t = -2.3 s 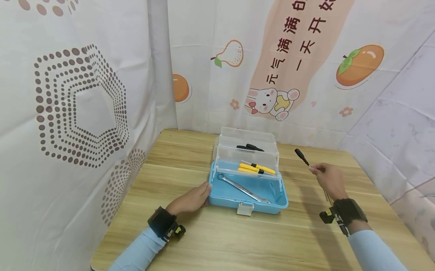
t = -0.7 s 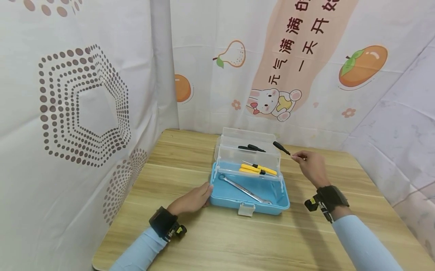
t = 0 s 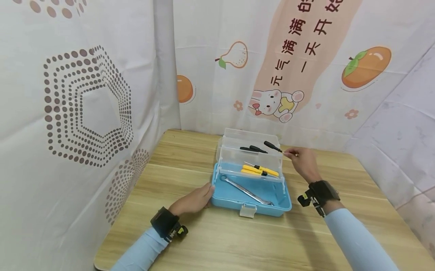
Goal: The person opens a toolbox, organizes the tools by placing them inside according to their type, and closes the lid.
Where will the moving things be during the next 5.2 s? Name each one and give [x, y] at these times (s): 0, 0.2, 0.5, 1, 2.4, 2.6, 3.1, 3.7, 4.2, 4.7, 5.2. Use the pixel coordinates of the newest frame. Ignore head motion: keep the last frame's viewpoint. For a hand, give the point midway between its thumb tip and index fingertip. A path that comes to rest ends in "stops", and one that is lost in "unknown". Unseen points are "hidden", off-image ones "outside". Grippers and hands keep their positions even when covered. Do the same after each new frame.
black-handled screwdriver: [275, 148] [272, 147] [267, 149] [262, 147] stops
small hex key: hidden hidden hidden [334, 192] [334, 192] [336, 194] [337, 193] [332, 184] [326, 174] [317, 167] [313, 164]
right hand: [291, 154] [289, 154] [285, 152] [281, 151] [344, 207] [345, 205] [349, 197] [344, 188] [335, 181] [326, 174] [323, 170]

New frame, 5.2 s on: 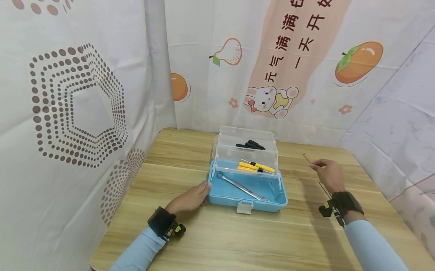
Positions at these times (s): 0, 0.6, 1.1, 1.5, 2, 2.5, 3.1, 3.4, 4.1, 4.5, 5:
small hex key: [308, 160] [301, 154] [295, 151] [291, 148] [281, 142] [271, 138] [262, 136] [260, 137] [257, 139] stops
right hand: [317, 166] [311, 159] [305, 156] [301, 151] [292, 146] [283, 141] [274, 139] [272, 139] [271, 140] [286, 141] [331, 194]

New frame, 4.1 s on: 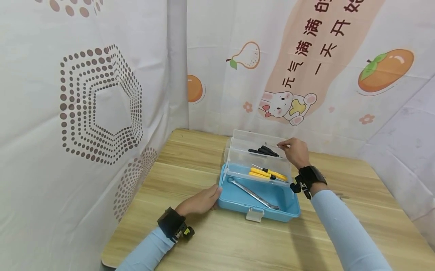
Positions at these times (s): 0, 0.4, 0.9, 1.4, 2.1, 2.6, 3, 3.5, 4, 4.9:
medium hex key: [343, 197] [343, 197] [343, 197] [343, 197] [347, 200] [347, 193] [345, 188] [339, 182] [330, 174] [310, 159]
right hand: [285, 146] [301, 148] [347, 207] [356, 216] [360, 207] [359, 201] [357, 196] [350, 189] [341, 181] [320, 165]

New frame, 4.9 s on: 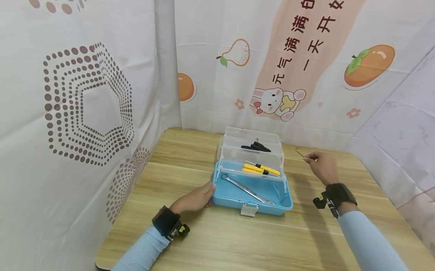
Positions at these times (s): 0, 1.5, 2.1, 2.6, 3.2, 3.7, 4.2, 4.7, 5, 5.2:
medium hex key: [300, 154] [268, 139] [261, 141] stops
large hex key: [332, 195] [332, 195] [332, 195] [332, 195] [332, 195] [333, 194] [336, 191] [337, 187] [335, 184] [334, 180]
right hand: [311, 160] [281, 141] [274, 141] [290, 142] [343, 203] [346, 204] [349, 202] [349, 196] [348, 194] [345, 190]

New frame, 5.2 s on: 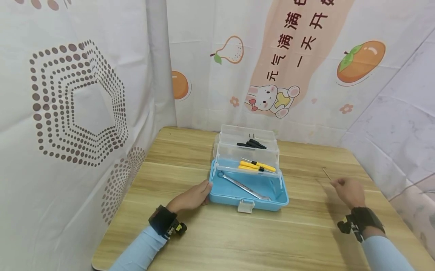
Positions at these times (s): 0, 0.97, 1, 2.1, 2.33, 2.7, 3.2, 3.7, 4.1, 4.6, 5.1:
large hex key: [328, 175] [307, 155] [307, 155] [288, 145] [283, 142] [274, 140] [262, 137] [256, 137] [249, 138] stops
right hand: [339, 185] [318, 164] [318, 163] [299, 150] [294, 147] [287, 143] [277, 139] [269, 138] [266, 138] [284, 147] [280, 159]

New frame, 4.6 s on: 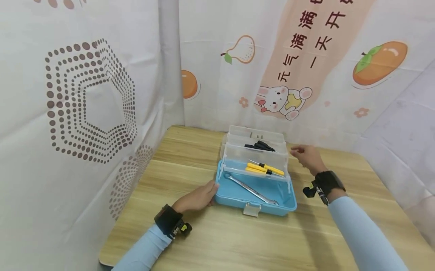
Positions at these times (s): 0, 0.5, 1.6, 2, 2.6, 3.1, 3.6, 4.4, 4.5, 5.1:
left hand: [221, 190] [222, 190] [222, 189] [221, 189] [219, 182] [229, 184] stops
right hand: [294, 150] [289, 162] [301, 161] [306, 177] [301, 189] [282, 225] [262, 211] [266, 195] stops

